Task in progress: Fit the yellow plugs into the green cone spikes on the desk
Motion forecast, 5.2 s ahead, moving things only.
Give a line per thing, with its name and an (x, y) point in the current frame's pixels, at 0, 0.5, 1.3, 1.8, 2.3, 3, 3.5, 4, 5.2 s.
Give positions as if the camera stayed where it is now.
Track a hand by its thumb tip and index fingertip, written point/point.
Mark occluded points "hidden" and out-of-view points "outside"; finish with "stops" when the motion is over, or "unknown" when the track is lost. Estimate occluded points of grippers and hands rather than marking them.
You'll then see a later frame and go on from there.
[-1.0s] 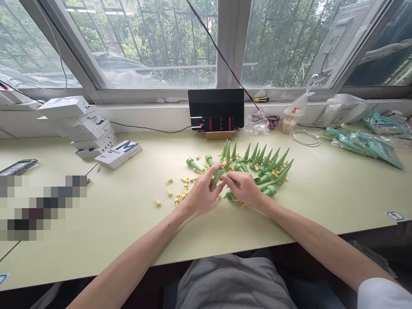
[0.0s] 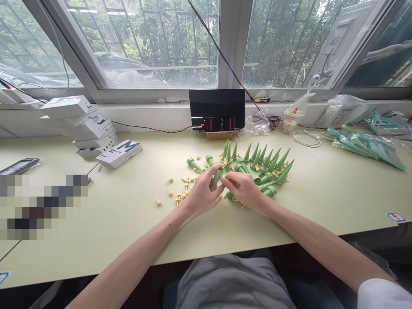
right hand: (223, 180)/(234, 189) (223, 179)/(235, 188) (224, 179)/(225, 184) (225, 178)/(226, 184) (226, 176)/(227, 183) (227, 176)/(228, 184) (227, 177)/(230, 185) (225, 179)/(225, 183) (226, 178)/(226, 179)

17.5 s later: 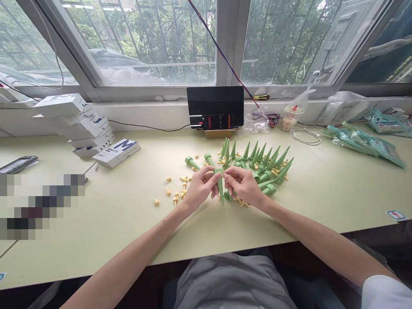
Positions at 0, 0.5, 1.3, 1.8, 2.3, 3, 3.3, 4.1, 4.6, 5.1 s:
green cone spike: (220, 185) (220, 184) (219, 187) (219, 187) (220, 187) (220, 187) (220, 187) (208, 170) (202, 172) (213, 192)
left hand: (224, 174)/(219, 175) (224, 173)/(218, 174) (225, 173)/(219, 178) (224, 173)/(220, 178) (226, 173)/(220, 177) (225, 173)/(219, 176) (225, 173)/(219, 176) (214, 165)/(208, 167) (207, 162)/(202, 161) (221, 185)/(216, 184)
right hand: (223, 177)/(224, 181) (222, 177)/(224, 180) (222, 176)/(226, 183) (223, 176)/(226, 183) (222, 176)/(227, 181) (222, 175)/(227, 180) (222, 175)/(227, 180) (228, 169)/(229, 176) stops

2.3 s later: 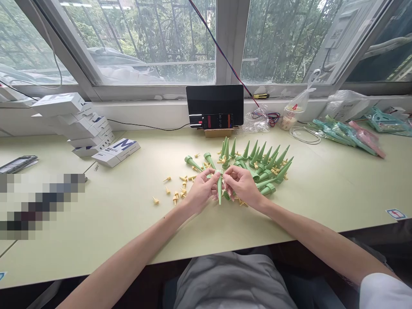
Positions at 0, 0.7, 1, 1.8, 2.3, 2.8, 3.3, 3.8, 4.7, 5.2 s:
green cone spike: (220, 186) (219, 186) (220, 186) (204, 170) (199, 172) (212, 192) (209, 193) (206, 198) stops
left hand: (225, 172)/(220, 177) (225, 172)/(219, 176) (225, 172)/(219, 175) (214, 165)/(207, 166) (207, 162)/(201, 160) (220, 184)/(216, 183) (216, 186)/(216, 182) (212, 172)/(211, 176) (216, 177)/(213, 186) (224, 187)/(217, 197)
right hand: (222, 175)/(226, 181) (222, 174)/(226, 180) (222, 175)/(226, 180) (228, 168)/(229, 175) (226, 173)/(227, 179) (228, 171)/(228, 177) (228, 172)/(228, 178) (227, 172)/(228, 179) (230, 170)/(229, 176) (223, 168)/(221, 174)

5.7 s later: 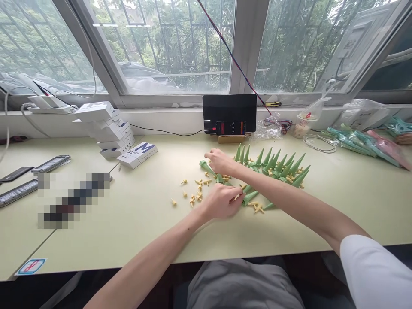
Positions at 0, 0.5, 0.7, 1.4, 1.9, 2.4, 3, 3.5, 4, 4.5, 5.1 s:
green cone spike: (231, 200) (231, 200) (231, 200) (231, 200) (231, 200) (231, 200) (231, 200) (231, 200) (229, 196) (235, 196) (234, 186)
small yellow plug: (210, 156) (208, 153) (211, 154) (227, 162) (239, 174) (238, 177) (237, 177) (237, 177) (237, 178) (236, 178) (233, 179)
left hand: (241, 195)/(234, 204) (242, 195)/(234, 205) (242, 195)/(234, 204) (238, 189)/(233, 198) (235, 182)/(235, 186) (235, 181)/(237, 185) (235, 181)/(234, 189) (235, 181)/(234, 187) (231, 183)/(233, 186) (233, 184)/(230, 189) (231, 179)/(231, 178)
right hand: (211, 163)/(206, 161) (210, 162)/(207, 163) (212, 162)/(209, 164) (231, 164)/(228, 170) (239, 178)/(239, 182) (239, 179)/(238, 183) (239, 179)/(238, 183) (239, 177)/(239, 181) (238, 178)/(237, 182) (237, 178)/(237, 184) (235, 180)/(234, 184)

